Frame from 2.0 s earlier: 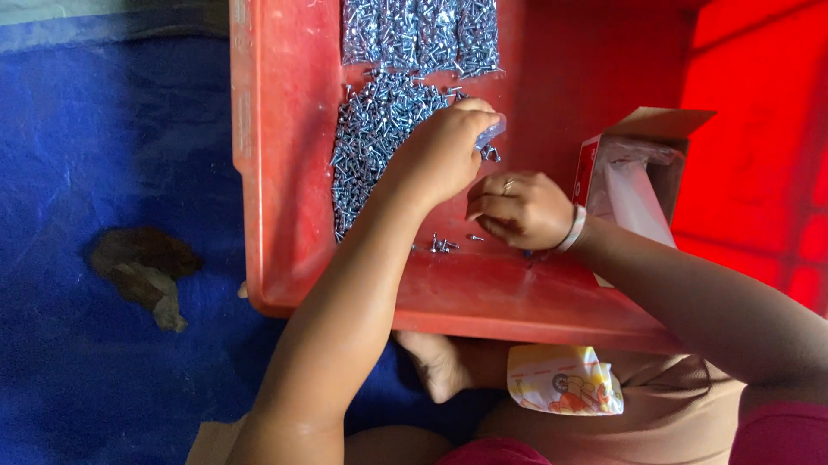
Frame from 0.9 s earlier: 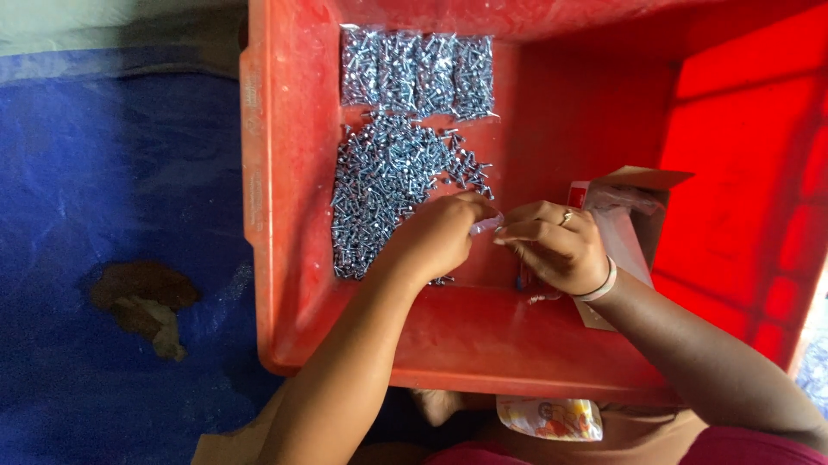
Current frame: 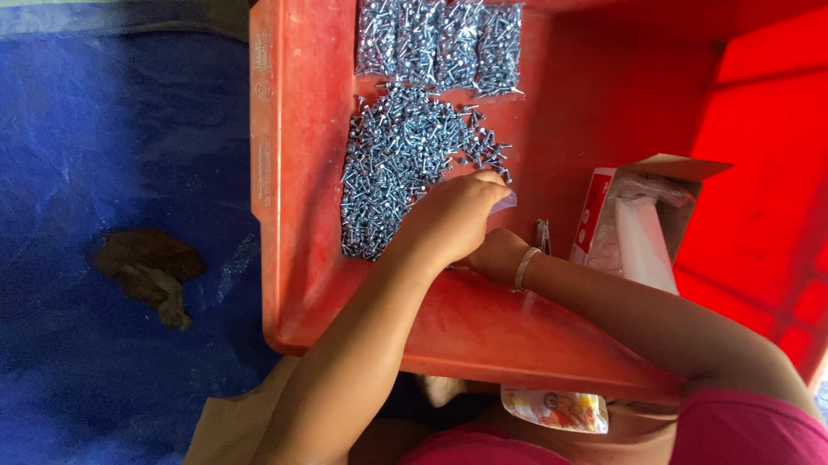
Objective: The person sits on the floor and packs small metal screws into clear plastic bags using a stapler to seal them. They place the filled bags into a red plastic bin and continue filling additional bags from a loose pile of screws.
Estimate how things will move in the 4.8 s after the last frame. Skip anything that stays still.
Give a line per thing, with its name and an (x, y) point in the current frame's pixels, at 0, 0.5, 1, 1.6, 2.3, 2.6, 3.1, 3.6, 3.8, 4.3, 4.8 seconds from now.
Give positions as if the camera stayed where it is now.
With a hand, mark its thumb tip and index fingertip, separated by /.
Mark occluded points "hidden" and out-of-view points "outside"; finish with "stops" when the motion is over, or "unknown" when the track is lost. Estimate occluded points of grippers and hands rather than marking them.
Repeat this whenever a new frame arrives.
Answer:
small metal screw: hidden hidden (504, 260) (502, 218) hidden hidden hidden hidden hidden hidden hidden
small metal screw: hidden hidden hidden hidden hidden hidden hidden (547, 241) (532, 249) hidden hidden
left hand: (473, 210)/(499, 203) (473, 210)/(498, 205) (472, 210)/(499, 204) (484, 214)/(497, 219) (470, 203)/(499, 199) (470, 206)/(495, 203) (466, 204)/(495, 203) (475, 210)/(497, 205) (473, 210)/(495, 204) (479, 214)/(503, 201) (490, 215)/(502, 214)
right hand: (464, 264)/(465, 259) (451, 266)/(460, 261) (508, 272)/(496, 257) (506, 231)/(499, 211) (477, 276)/(472, 272) (461, 255)/(465, 259) (449, 272)/(450, 265) (553, 234)/(535, 244) (531, 236)/(524, 259) (520, 211)/(526, 195) (499, 221)/(508, 200)

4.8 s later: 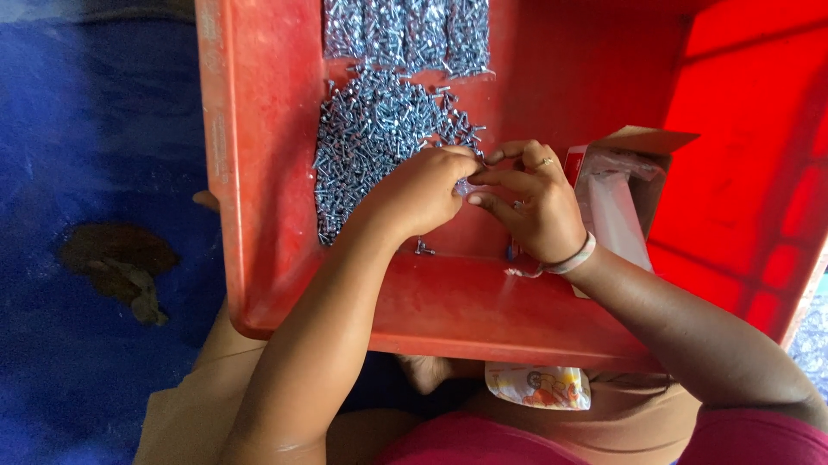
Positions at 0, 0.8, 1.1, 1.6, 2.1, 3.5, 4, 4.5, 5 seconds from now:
small clear plastic bag: (463, 187) (471, 166) (470, 167) (469, 170) (466, 183) (475, 171) (477, 178) (471, 185) (479, 171)
left hand: (457, 191)/(470, 190) (443, 176)/(479, 153) (443, 179)/(476, 155) (446, 184)/(479, 156) (459, 187)/(489, 167) (449, 182)/(477, 165) (459, 188)/(488, 171) (468, 191)/(487, 181) (455, 192)/(483, 168)
right hand: (466, 197)/(474, 176) (424, 249)/(419, 238) (424, 245)/(417, 242) (489, 218)/(481, 194) (484, 184)/(483, 172) (442, 265)/(440, 267) (482, 211)/(483, 185) (481, 196)/(482, 181) (462, 215)/(465, 196)

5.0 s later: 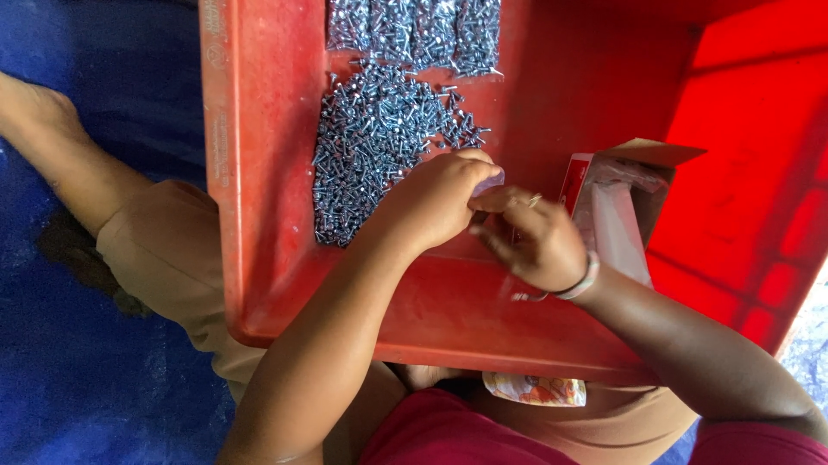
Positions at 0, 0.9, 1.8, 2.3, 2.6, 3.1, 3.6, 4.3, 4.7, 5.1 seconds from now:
small metal screw: hidden hidden (499, 240) (500, 192) (497, 188) (494, 192) hidden hidden hidden hidden
small metal screw: hidden hidden hidden hidden hidden hidden hidden hidden (445, 261) (509, 260)
left hand: (464, 202)/(493, 179) (454, 186)/(475, 184) (459, 182)/(488, 177) (474, 191)/(492, 197) (469, 186)/(474, 197) (471, 192)/(479, 202) (469, 186)/(484, 196) (457, 188)/(475, 193) (456, 195)/(469, 189) (457, 188)/(477, 188)
right hand: (470, 226)/(475, 208) (420, 252)/(438, 250) (505, 250)/(493, 237) (505, 209)/(507, 194) (503, 195)/(505, 182) (491, 198)/(491, 186) (498, 197)/(492, 185) (417, 240)/(416, 245) (443, 268)/(437, 262) (504, 261)/(512, 256)

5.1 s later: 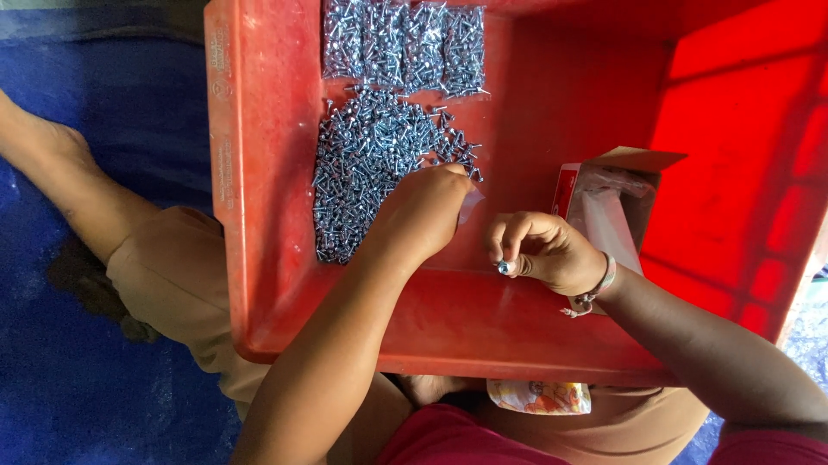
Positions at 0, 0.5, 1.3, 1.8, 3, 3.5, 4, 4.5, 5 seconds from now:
small clear plastic bag: (470, 201) (472, 208) (471, 206) (470, 207) (473, 211) (459, 198) (456, 190) (425, 203) (389, 215)
small metal screw: (502, 267) (505, 208) hidden hidden hidden hidden hidden hidden hidden
small metal screw: hidden hidden hidden hidden hidden hidden hidden (429, 300) (409, 218)
left hand: (449, 201)/(468, 200) (457, 201)/(471, 202) (452, 198)/(466, 203) (450, 198)/(465, 205) (456, 207)/(475, 211) (432, 187)/(447, 200) (430, 190)/(441, 200) (395, 202)/(431, 191) (373, 207)/(396, 207)
right hand: (498, 268)/(505, 263) (491, 220)/(502, 205) (411, 263)/(415, 254) (404, 274)/(406, 263) (501, 239)/(483, 205) (446, 267)/(430, 254) (409, 271)/(409, 265) (434, 312)/(419, 299) (413, 234)/(403, 214)

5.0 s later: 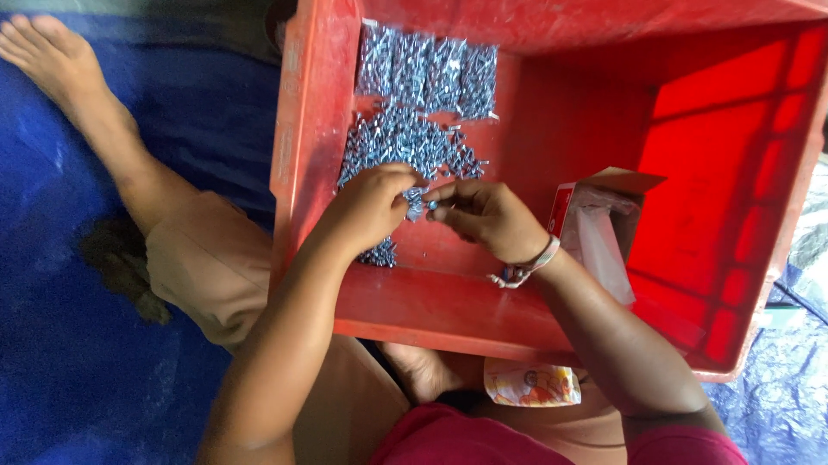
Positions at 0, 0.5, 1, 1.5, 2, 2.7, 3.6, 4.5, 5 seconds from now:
small clear plastic bag: (414, 203) (420, 211) (419, 205) (414, 198) (414, 202) (421, 210) (417, 210) (423, 206) (424, 217)
small metal screw: hidden hidden hidden hidden hidden hidden hidden (458, 231) (432, 218)
left hand: (402, 195)/(420, 196) (408, 203)/(412, 212) (403, 200)/(414, 200) (396, 196)/(411, 196) (397, 196)/(412, 199) (406, 206)/(427, 203) (406, 203)/(422, 197) (405, 203)/(424, 200) (412, 210)/(432, 208)
right hand: (435, 219)/(427, 203) (436, 213)/(424, 200) (434, 214)/(425, 199) (410, 249)/(414, 250) (413, 250)/(414, 250) (442, 228)/(443, 223) (455, 190)/(450, 185) (458, 246)/(453, 234) (432, 226)/(426, 210)

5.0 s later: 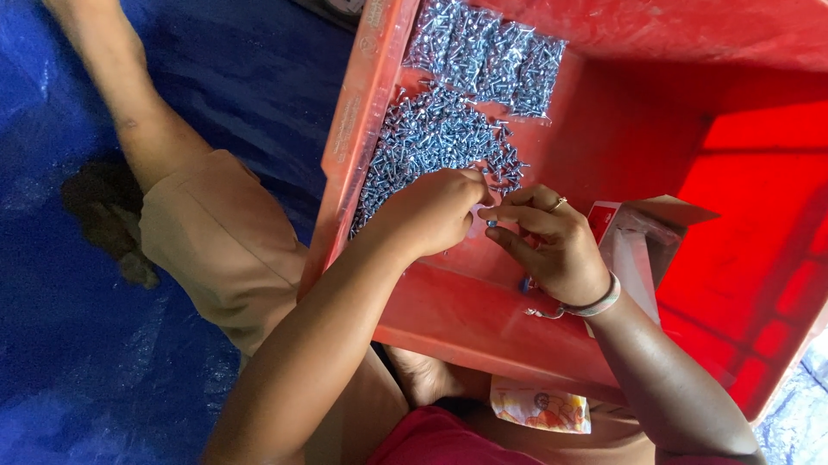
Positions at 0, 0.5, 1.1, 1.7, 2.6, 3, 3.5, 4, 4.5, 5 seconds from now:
small clear plastic bag: (476, 220) (480, 226) (476, 204) (474, 209) (474, 213) (469, 208) (474, 210) (479, 221) (469, 201) (471, 205)
small metal screw: hidden hidden hidden hidden hidden hidden (525, 218) (495, 224) hidden hidden
left hand: (465, 209)/(485, 210) (474, 215)/(485, 217) (462, 193)/(484, 185) (459, 201)/(483, 193) (463, 202)/(486, 198) (457, 198)/(479, 190) (461, 202)/(483, 194) (471, 211)/(488, 212) (454, 195)/(475, 186) (457, 197)/(477, 187)
right hand: (491, 232)/(487, 214) (495, 230)/(501, 213) (456, 211)/(460, 197) (508, 230)/(514, 215) (505, 195)/(511, 184) (460, 199)/(456, 192) (519, 227)/(541, 187) (495, 222)/(509, 198) (461, 206)/(465, 197) (458, 214)/(460, 202)

